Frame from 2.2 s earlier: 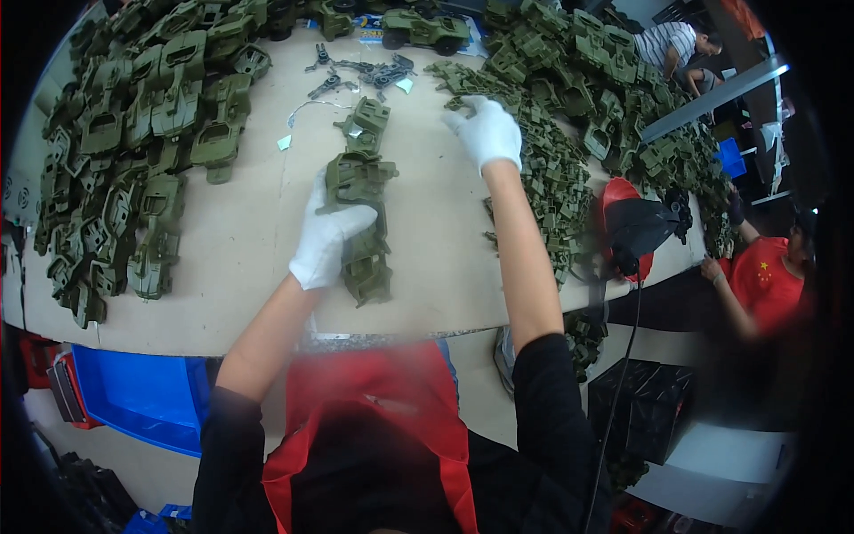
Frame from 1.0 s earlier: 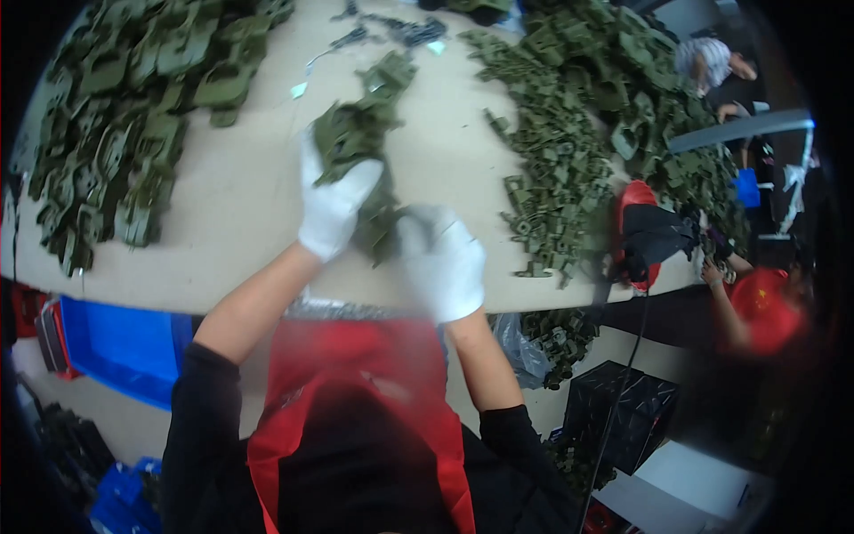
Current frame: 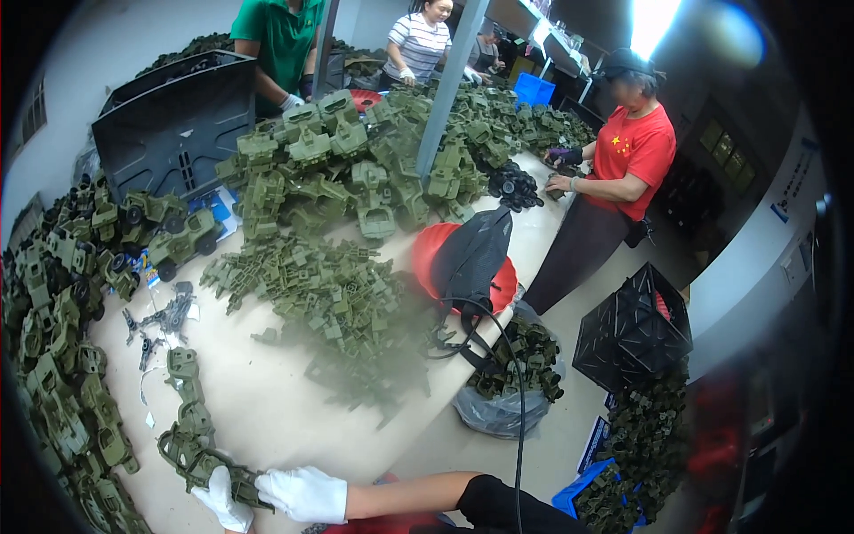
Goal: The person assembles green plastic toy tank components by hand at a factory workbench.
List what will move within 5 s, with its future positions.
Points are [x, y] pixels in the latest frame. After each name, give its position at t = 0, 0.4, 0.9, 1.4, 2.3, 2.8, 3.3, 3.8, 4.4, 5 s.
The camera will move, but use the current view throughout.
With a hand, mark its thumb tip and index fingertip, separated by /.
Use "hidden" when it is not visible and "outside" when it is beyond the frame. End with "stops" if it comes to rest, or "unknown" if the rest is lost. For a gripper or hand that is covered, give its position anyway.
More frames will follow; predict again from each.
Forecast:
green toy vehicle body half: [211, 470] [202, 468] [203, 469] [205, 470] [211, 472] [206, 440] [180, 451] [194, 473] [180, 466] [250, 465]
green toy vehicle body half: [188, 390] [188, 390] [188, 390] [188, 390] [188, 390] [188, 390] [213, 381] [194, 467] [179, 455] [235, 462]
left hand: [219, 469]/[199, 445] [205, 471]/[192, 448] [208, 470]/[191, 444] [210, 471]/[189, 444] [219, 467]/[203, 452] [209, 435]/[195, 417] [155, 444]/[160, 414] [163, 482]/[181, 414] [169, 457]/[170, 425] [244, 491]/[224, 453]
right hand: [268, 496]/[268, 487] [251, 474]/[251, 468] [250, 478]/[249, 470] [251, 481]/[248, 470] [254, 475]/[250, 466] [237, 440]/[257, 441] [198, 362]/[200, 339] [200, 446]/[185, 440] [223, 479]/[218, 434] [298, 459]/[253, 421]

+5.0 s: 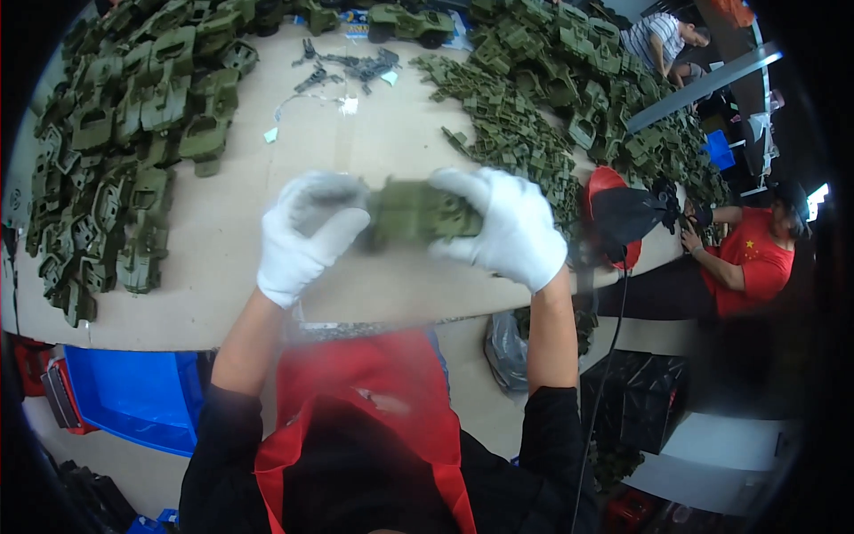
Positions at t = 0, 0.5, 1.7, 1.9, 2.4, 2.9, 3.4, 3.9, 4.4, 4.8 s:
green toy vehicle body half: [394, 220] [413, 241] [373, 220] [335, 223] [339, 197] [339, 196] [329, 183] [374, 212] [357, 241] [382, 219]
green toy vehicle body half: [396, 203] [406, 223] [397, 207] [363, 222] [371, 199] [372, 199] [363, 186] [412, 210] [397, 243] [414, 217]
left hand: [368, 240]/[369, 194] [402, 281]/[392, 209] [394, 259]/[377, 191] [327, 209]/[345, 172] [341, 225]/[343, 167] [348, 243]/[351, 178] [338, 220]/[315, 149] [371, 267]/[363, 174] [375, 279]/[347, 195] [388, 256]/[370, 186]
right hand: [444, 246]/[441, 182] [425, 281]/[415, 203] [359, 235]/[390, 172] [352, 261]/[408, 158] [324, 266]/[393, 170] [337, 250]/[389, 153] [323, 223]/[378, 141] [375, 222]/[408, 143] [359, 270]/[389, 190] [379, 229]/[399, 183]

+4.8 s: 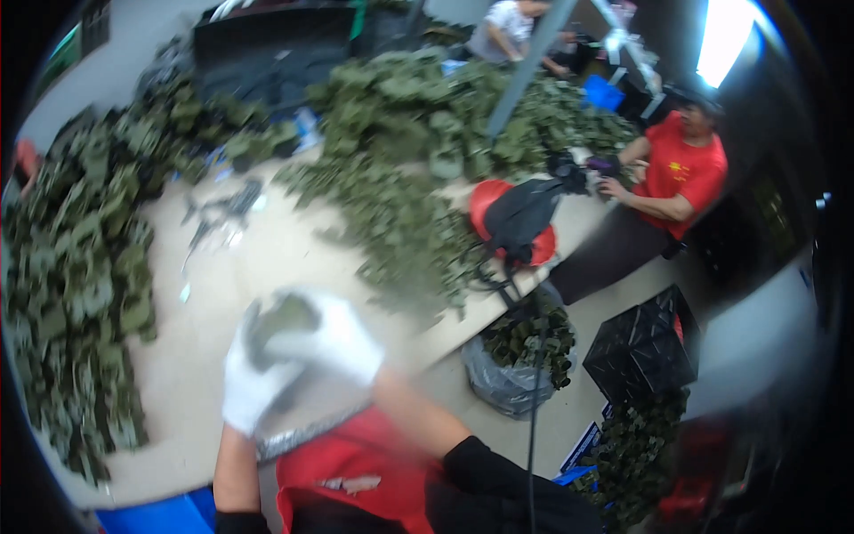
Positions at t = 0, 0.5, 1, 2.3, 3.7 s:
green toy vehicle body half: [280, 331] [293, 351] [306, 351] [283, 321] [277, 336]
green toy vehicle body half: [292, 323] [288, 337] [302, 338] [280, 310] [280, 324]
left hand: [298, 359]/[265, 307] [302, 368]/[285, 313] [303, 370]/[291, 314] [280, 331]/[259, 291] [256, 320]/[227, 285]
right hand: [277, 341]/[282, 297] [327, 357]/[309, 296] [318, 366]/[311, 312] [281, 321]/[276, 287] [299, 372]/[306, 317]

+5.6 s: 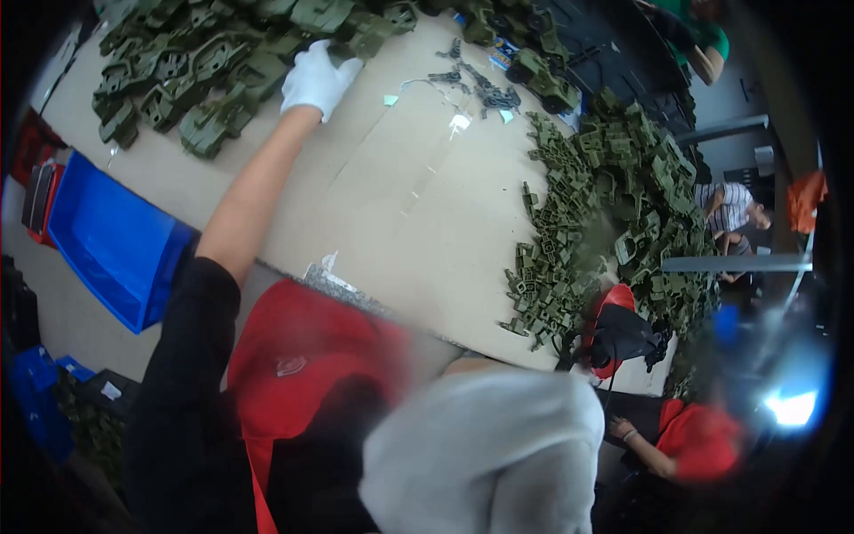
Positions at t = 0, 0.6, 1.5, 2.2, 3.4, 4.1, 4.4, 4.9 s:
green toy vehicle body half: [307, 48] [349, 72] [433, 166] [403, 160] [423, 169] [424, 181] [412, 168] [418, 195]
green toy vehicle body half: [334, 51] [367, 81] [476, 190] [467, 141] stops
left hand: [363, 62]/[332, 44] [344, 82]/[353, 70] [443, 173]/[457, 136] [416, 149]/[429, 133] [439, 176]/[440, 130] [441, 187]/[449, 135] [432, 158]/[439, 120] [433, 177]/[442, 162]
right hand: outside [584, 310]/[565, 266] [477, 215]/[491, 164] [522, 193]/[525, 193] [463, 152]/[473, 149] [472, 156]/[478, 157] [503, 134]/[508, 124] [491, 198]/[514, 191]

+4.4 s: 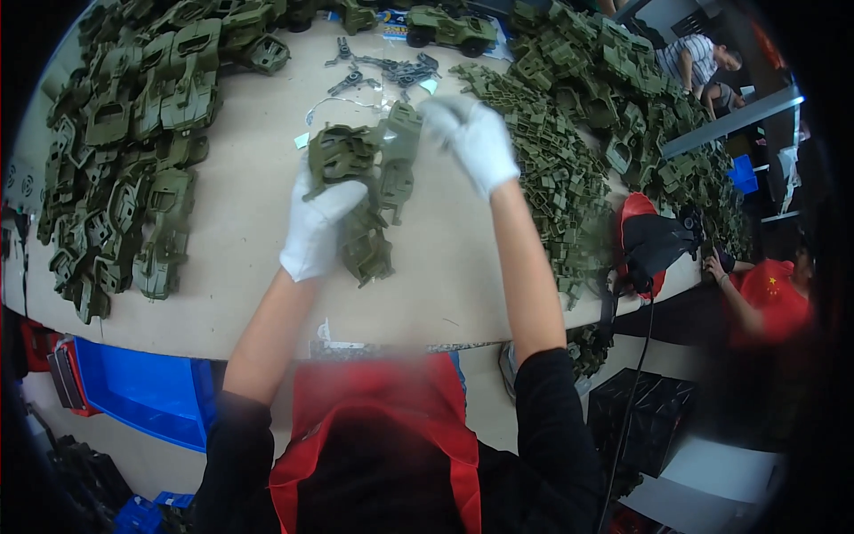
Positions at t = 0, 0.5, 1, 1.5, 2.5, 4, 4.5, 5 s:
green toy vehicle body half: [352, 203] [376, 220] [368, 220] [373, 219] [384, 219] [356, 211] [393, 190] [438, 273]
green toy vehicle body half: [398, 158] [398, 158] [398, 158] [398, 158] [398, 158] [369, 201] [398, 172] [442, 252]
small green plastic part: hidden [464, 165] [413, 257] [409, 250] hidden hidden hidden hidden
left hand: [361, 186]/[351, 141] [379, 198]/[383, 175] [372, 198]/[358, 165] [381, 209]/[360, 173] [318, 149]/[349, 122] [374, 195]/[378, 164] [384, 209]/[374, 156] [430, 300]/[440, 227]
right hand: [427, 113]/[429, 98] [451, 183]/[472, 162] [412, 265]/[423, 263] [405, 265]/[410, 261] [483, 145]/[488, 124] [415, 184]/[407, 168] [438, 221]/[448, 184] [450, 297]/[453, 234]

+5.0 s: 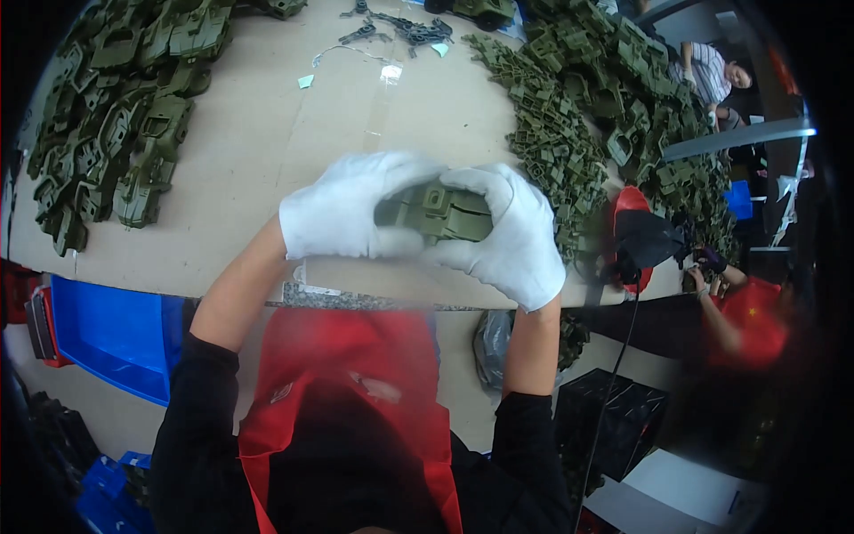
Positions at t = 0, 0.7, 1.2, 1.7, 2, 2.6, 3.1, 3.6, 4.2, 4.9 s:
green toy vehicle body half: [427, 220] [439, 210] [435, 208] [424, 179] [374, 157] [387, 158] [454, 189] [393, 162] [390, 134] [347, 137]
green toy vehicle body half: [432, 203] [447, 191] [442, 184] [437, 167] [388, 147] [397, 142] [445, 165] [396, 154] [374, 137] [339, 139]
left hand: [416, 248]/[433, 175] [421, 245]/[422, 179] [417, 234]/[415, 133] [396, 179]/[380, 122] [397, 183]/[392, 129] [399, 174]/[399, 139] [382, 219]/[402, 124] [403, 187]/[396, 163] [389, 159]/[384, 129] [361, 137]/[361, 113]
right hand: [436, 247]/[447, 179] [445, 232]/[464, 167] [450, 208]/[476, 141] [482, 175]/[507, 150] [382, 168]/[393, 133] [408, 151]/[415, 130] [477, 202]/[510, 140] [396, 173]/[471, 85] [415, 198]/[448, 139] [371, 195]/[421, 134]

